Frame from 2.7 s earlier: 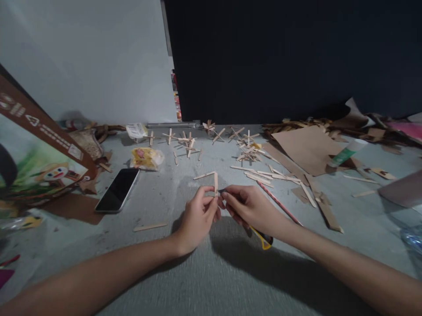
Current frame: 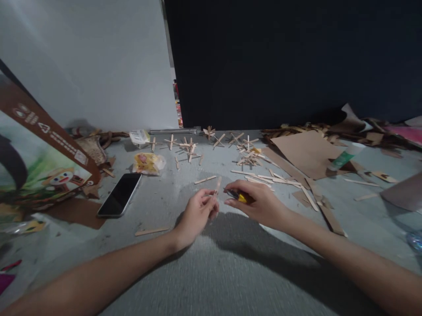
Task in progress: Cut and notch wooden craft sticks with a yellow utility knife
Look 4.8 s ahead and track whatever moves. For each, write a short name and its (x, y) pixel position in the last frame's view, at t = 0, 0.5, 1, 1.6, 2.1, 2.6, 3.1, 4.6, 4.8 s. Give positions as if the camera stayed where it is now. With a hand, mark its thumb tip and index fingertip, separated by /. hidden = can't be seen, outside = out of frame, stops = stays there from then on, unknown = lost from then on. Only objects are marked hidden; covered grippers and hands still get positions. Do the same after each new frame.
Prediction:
yellow and black utility knife: (242, 197) (240, 200) (240, 200) (238, 203) (232, 202) (233, 199) (254, 205) (234, 214) (235, 215)
wooden craft stick: (216, 192) (221, 202) (222, 203) (221, 203) (219, 200) (219, 194) (222, 204) (217, 208) (217, 207)
left hand: (221, 194)/(218, 197) (228, 205)/(227, 207) (228, 208)/(230, 211) (227, 209)/(223, 216) (227, 201)/(224, 209) (221, 193)/(219, 199) (228, 197)/(221, 205) (220, 209)/(222, 221) (221, 209)/(221, 222)
right hand: (226, 198)/(225, 196) (228, 200)/(226, 201) (235, 202)/(227, 205) (240, 199)/(232, 205) (241, 201)/(227, 201) (229, 200)/(223, 200) (236, 198)/(239, 205) (235, 215)/(225, 211) (235, 214)/(225, 210)

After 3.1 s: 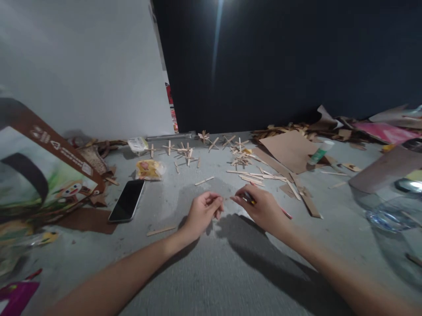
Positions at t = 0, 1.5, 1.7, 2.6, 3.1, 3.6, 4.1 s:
yellow and black utility knife: (249, 199) (233, 209) stops
left hand: (228, 195)/(222, 202) (222, 205)/(223, 216) (222, 205)/(223, 217) (224, 207)/(221, 223) stops
right hand: (234, 196)/(236, 201) (235, 210)/(226, 207) stops

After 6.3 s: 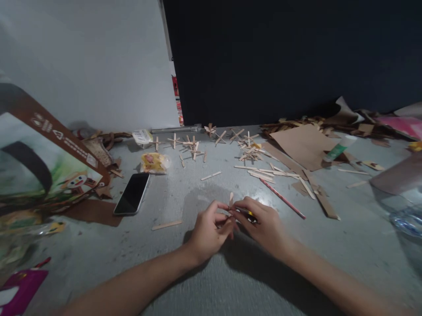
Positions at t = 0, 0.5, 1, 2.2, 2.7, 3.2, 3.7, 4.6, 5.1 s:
yellow and black utility knife: (249, 216) (245, 210) (247, 211) (243, 218) (247, 221) (247, 227) (249, 224) (239, 210) (236, 212)
wooden craft stick: (231, 211) (231, 211) (226, 207) (221, 203) (223, 204) (224, 204) (225, 205) (223, 207) (223, 208)
left hand: (240, 219)/(230, 215) (238, 218)/(232, 214) (236, 212)/(228, 209) (230, 205)/(221, 209) (230, 206)/(224, 210) (230, 206)/(227, 209) (226, 208)/(229, 211) (229, 217)/(225, 205) (230, 218)/(225, 204)
right hand: (234, 209)/(231, 212) (234, 208)/(231, 211) (234, 208)/(232, 211) (235, 215)/(232, 221) (234, 215)/(235, 225) (234, 214)/(234, 224) (235, 214)/(234, 221) (241, 212)/(233, 215) (241, 214)/(234, 216)

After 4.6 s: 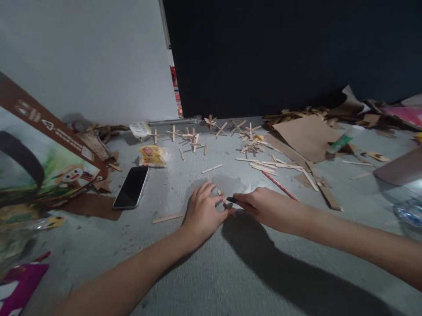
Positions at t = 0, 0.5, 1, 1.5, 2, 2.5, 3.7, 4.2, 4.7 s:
yellow and black utility knife: (240, 203) (237, 205) (233, 205) (249, 209) (254, 202) (248, 201) (236, 199) stops
right hand: (242, 204)/(234, 207) (242, 207)/(235, 209) (241, 213)/(236, 213) (228, 201)/(235, 214) (231, 200)/(239, 204) (232, 197)/(233, 203) (236, 201)/(242, 200) stops

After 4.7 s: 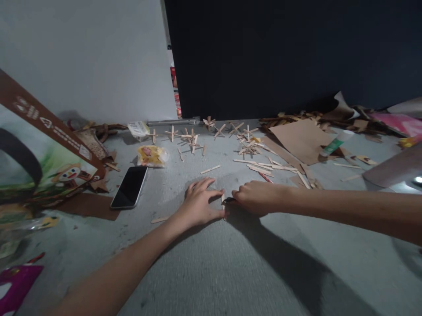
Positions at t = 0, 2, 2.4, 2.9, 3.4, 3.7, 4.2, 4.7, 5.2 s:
yellow and black utility knife: (233, 200) (230, 203) (233, 202) (251, 198) (245, 198) (245, 203) stops
left hand: (226, 215)/(224, 195) (227, 216)/(231, 195) (228, 215)/(230, 194) (230, 218)/(229, 190) (233, 210)/(230, 186) (228, 207)/(229, 196) (230, 206)/(232, 201) (230, 205)/(233, 200) (232, 205)/(231, 193)
right hand: (236, 202)/(238, 202) (234, 204)/(238, 207) (233, 205)/(238, 207) (245, 200)/(253, 204) (243, 201)/(236, 197) (245, 205)/(237, 204) (246, 203)/(238, 207) (245, 203)/(237, 206) (243, 203)/(234, 206)

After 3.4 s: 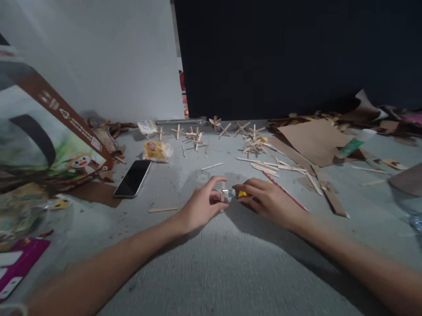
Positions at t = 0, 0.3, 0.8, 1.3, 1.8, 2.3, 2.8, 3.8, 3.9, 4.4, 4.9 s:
yellow and black utility knife: (243, 194) (242, 199) (241, 199) (241, 199) (239, 199) (238, 200) (238, 201) stops
wooden craft stick: (223, 195) (222, 195) (223, 196) (223, 197) (223, 198) (224, 200) (223, 202) stops
left hand: (230, 206)/(229, 182) (225, 203)/(227, 192) (227, 202)/(229, 197) (226, 201)/(230, 197) (228, 201)/(229, 189) (226, 203)/(228, 193) (225, 204)/(229, 196) (220, 210)/(226, 203) stops
right hand: (240, 197)/(233, 193) (242, 201)/(234, 200) (243, 199)/(235, 203) (242, 199)/(234, 202) (240, 199)/(231, 201) (239, 201)/(231, 203) stops

